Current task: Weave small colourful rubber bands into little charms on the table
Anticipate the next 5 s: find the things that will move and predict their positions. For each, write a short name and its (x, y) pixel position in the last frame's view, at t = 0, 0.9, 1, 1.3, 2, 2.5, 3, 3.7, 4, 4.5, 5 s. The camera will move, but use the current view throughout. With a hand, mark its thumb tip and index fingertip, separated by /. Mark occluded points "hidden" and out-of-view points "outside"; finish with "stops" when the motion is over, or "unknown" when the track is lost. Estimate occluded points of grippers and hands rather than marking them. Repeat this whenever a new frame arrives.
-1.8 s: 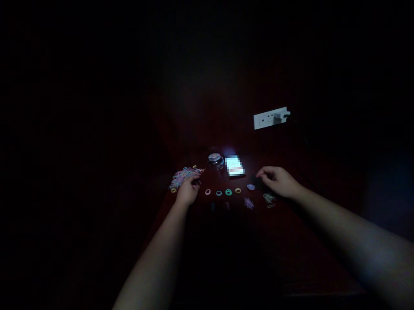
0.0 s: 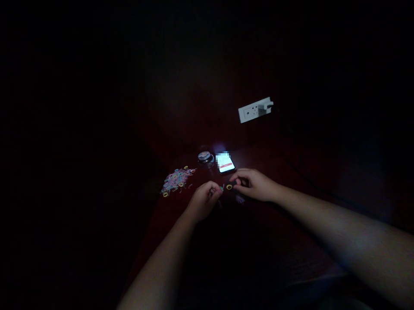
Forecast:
small purple rubber band piece: (221, 189) (231, 191) (231, 191) (231, 192) (231, 190) (232, 192) stops
left hand: (221, 191)/(220, 193) (231, 197)/(229, 194) (229, 195)/(228, 194) (228, 193)/(228, 191) (228, 193)/(228, 192) (229, 194)/(229, 194) (228, 193)/(228, 194) (228, 193)/(228, 194) (229, 195)/(229, 196) stops
right hand: (235, 187)/(231, 184) (234, 189)/(234, 191) (234, 189)/(235, 191) (235, 190)/(236, 192) (235, 191)/(234, 190) (234, 191)/(235, 193) (235, 190)/(237, 193) (235, 194)/(232, 190) (235, 191)/(235, 193) stops

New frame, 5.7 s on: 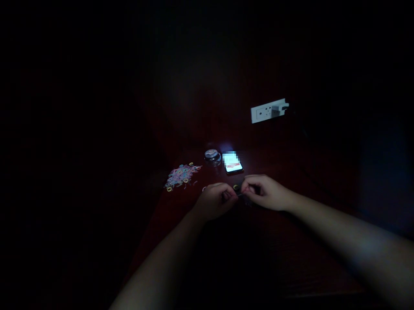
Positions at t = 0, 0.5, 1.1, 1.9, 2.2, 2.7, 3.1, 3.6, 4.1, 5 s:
small purple rubber band piece: (239, 195) (240, 195) (240, 195) (240, 194) (237, 196) (244, 201) (243, 201) (244, 201) stops
left hand: (236, 198)/(234, 198) (237, 198)/(235, 198) (236, 196)/(235, 198) (236, 199)/(237, 197) (235, 198)/(236, 196) (238, 203)/(244, 203) (239, 203)/(244, 204) (240, 204)/(245, 205) (244, 207)/(252, 201) (243, 208)/(245, 208)
right hand: (244, 193)/(243, 195) (243, 193)/(243, 194) (245, 195)/(243, 197) (245, 192)/(245, 194) (251, 194)/(252, 195) (254, 196)/(254, 198) (254, 196)/(252, 197) (250, 193)/(247, 194) (247, 191)/(246, 194) (247, 194)/(243, 196)

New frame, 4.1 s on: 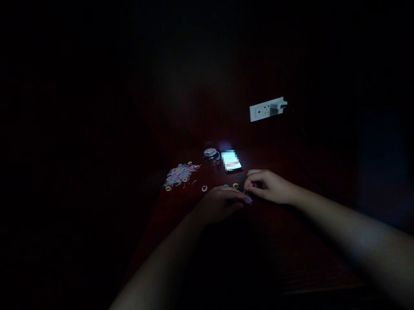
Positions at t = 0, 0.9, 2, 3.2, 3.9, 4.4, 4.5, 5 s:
small purple rubber band piece: hidden hidden hidden (226, 187) (238, 191) (239, 192) stops
left hand: (244, 206)/(252, 199) (243, 206)/(245, 206) (191, 184)/(194, 182) (226, 187)/(222, 187) (233, 194)/(232, 191) (234, 194)/(234, 192) stops
right hand: (247, 189)/(246, 192) (247, 192)/(243, 195) (249, 195)/(244, 199) (244, 186)/(241, 189) (242, 194)/(241, 195) (244, 194)/(244, 195) (244, 195)/(245, 196) (244, 197)/(245, 196)

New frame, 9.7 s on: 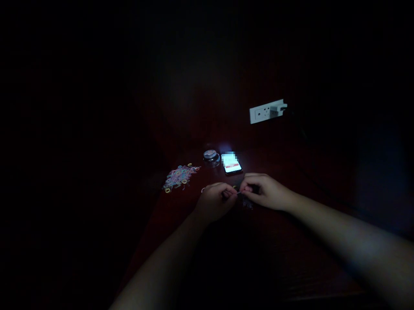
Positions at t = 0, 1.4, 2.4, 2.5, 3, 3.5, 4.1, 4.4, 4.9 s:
small purple rubber band piece: (239, 193) (240, 197) (241, 196) (240, 195) (249, 184) (245, 195) stops
left hand: (235, 196)/(236, 195) (236, 200)/(236, 199) (236, 203)/(237, 202) (235, 204)/(236, 203) (229, 204)/(231, 203) (229, 200)/(231, 199) stops
right hand: (244, 192)/(243, 194) (245, 197)/(245, 199) (243, 195)/(243, 198) (244, 192)/(246, 196) (251, 182)/(253, 185) (251, 197)/(245, 199) (251, 190)/(243, 191) (248, 193)/(242, 195) (247, 189)/(248, 193)

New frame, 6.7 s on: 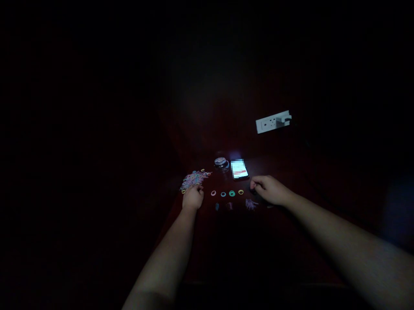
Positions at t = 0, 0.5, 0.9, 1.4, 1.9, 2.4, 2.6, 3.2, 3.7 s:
small purple rubber band piece: hidden hidden (204, 196) (236, 200) (247, 205) stops
left hand: (202, 190)/(203, 188) (201, 193)/(203, 190) (201, 198)/(203, 196) (235, 204)/(228, 195) (244, 208)/(239, 200) stops
right hand: (256, 187)/(252, 190) (263, 181)/(259, 183) (272, 178)/(267, 180) (242, 208)/(237, 200) (251, 204)/(249, 208) (251, 207)/(248, 208) (251, 207)/(248, 209) (252, 204)/(253, 207) (251, 208)/(250, 210)

